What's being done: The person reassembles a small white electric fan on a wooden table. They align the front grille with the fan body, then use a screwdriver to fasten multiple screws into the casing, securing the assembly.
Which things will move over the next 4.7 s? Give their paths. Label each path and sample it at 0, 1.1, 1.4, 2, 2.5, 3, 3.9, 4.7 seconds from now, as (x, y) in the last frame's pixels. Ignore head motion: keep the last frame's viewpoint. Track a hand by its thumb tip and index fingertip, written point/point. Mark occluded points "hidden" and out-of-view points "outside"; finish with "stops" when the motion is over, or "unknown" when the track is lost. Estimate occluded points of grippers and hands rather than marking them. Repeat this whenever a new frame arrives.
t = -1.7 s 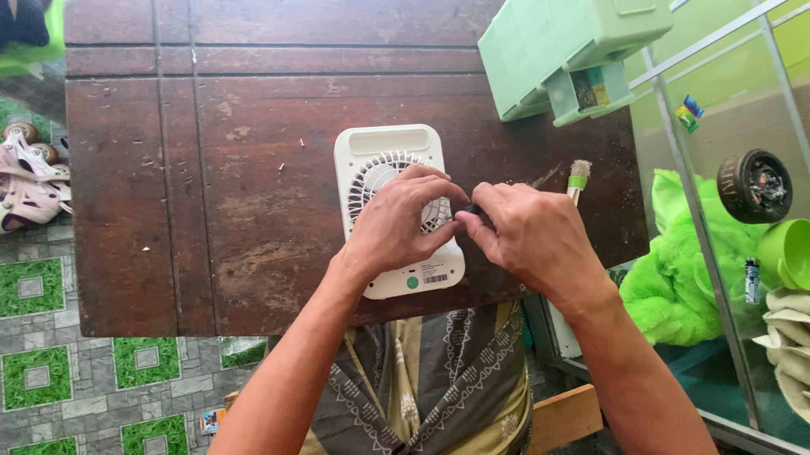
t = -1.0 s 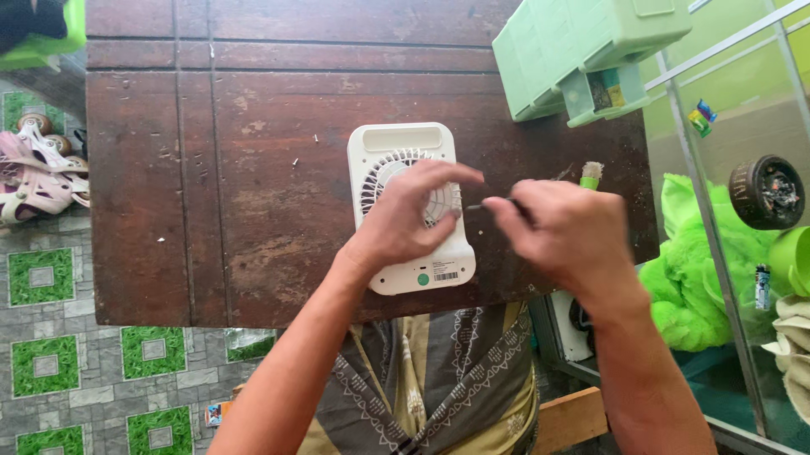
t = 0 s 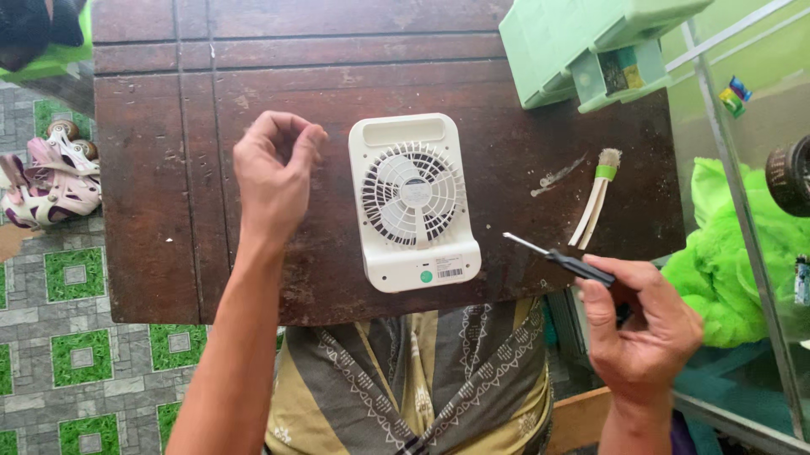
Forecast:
black-handled screwdriver: (561, 259) (496, 323) (488, 330) (479, 331) (467, 334) (477, 332) (482, 341) (517, 325)
small silver screw: hidden (436, 291) (433, 293) (422, 299) (417, 304) (426, 308) (435, 316) hidden
left hand: (319, 130)/(317, 135) (420, 284)/(429, 285) (421, 285)/(428, 288) (413, 294)/(416, 290) (406, 295)/(410, 291) (416, 300)/(417, 297) (424, 303)/(426, 306) (445, 304)/(442, 300)
right hand: (584, 274)/(593, 264) (527, 346)/(536, 324) (517, 354)/(527, 332) (510, 352)/(512, 333) (492, 351)/(495, 330) (491, 350)/(505, 333) (505, 348)/(511, 347) (536, 337)/(558, 314)

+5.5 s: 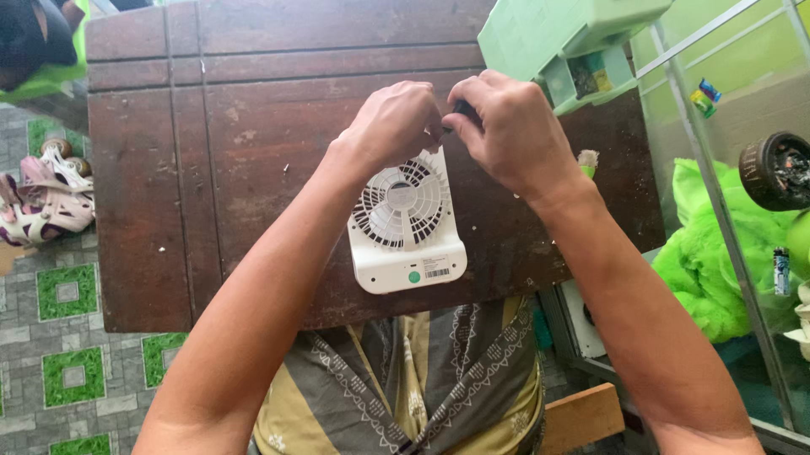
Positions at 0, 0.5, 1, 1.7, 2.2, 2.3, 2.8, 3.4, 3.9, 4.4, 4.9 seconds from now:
black-handled screwdriver: (462, 110) (453, 113) (447, 122) (449, 128) (444, 126) (445, 128) (446, 130) stops
left hand: (429, 145)/(435, 140) (427, 146)/(431, 143) (416, 112)/(433, 113) (445, 149)/(435, 133) (435, 152)/(440, 134) (438, 154)/(436, 135) (438, 148)/(436, 135) (440, 154)/(427, 137) (435, 153)/(433, 140) (442, 150)/(431, 135) (435, 153)/(439, 134)
right hand: (447, 120)/(455, 102) (441, 122)/(447, 105) (433, 136)/(438, 117) (422, 138)/(467, 138) (440, 137)/(452, 122) (437, 138)/(458, 126) (436, 136)/(465, 121) (426, 133)/(460, 138) (443, 149)/(449, 130) (423, 132)/(461, 141) (434, 133)/(450, 125)

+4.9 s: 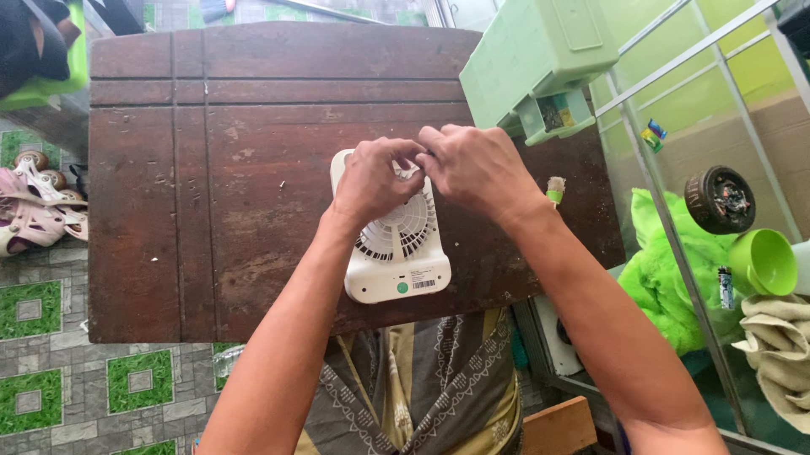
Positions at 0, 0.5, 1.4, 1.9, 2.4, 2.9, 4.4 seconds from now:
black-handled screwdriver: (427, 156) (428, 156) (429, 155) (436, 155) (430, 153) (436, 153) (384, 268)
left hand: (421, 172)/(424, 156) (425, 168)/(420, 156) (426, 171)/(422, 160) (427, 174)/(419, 161) (424, 174)/(423, 160) (408, 173)/(428, 148) (313, 241)/(322, 232)
right hand: (420, 155)/(435, 148) (419, 164)/(440, 148) (424, 163)/(435, 148) (415, 157)/(448, 162) (420, 160)/(440, 156) (418, 152)/(441, 155) (400, 282)/(400, 262)

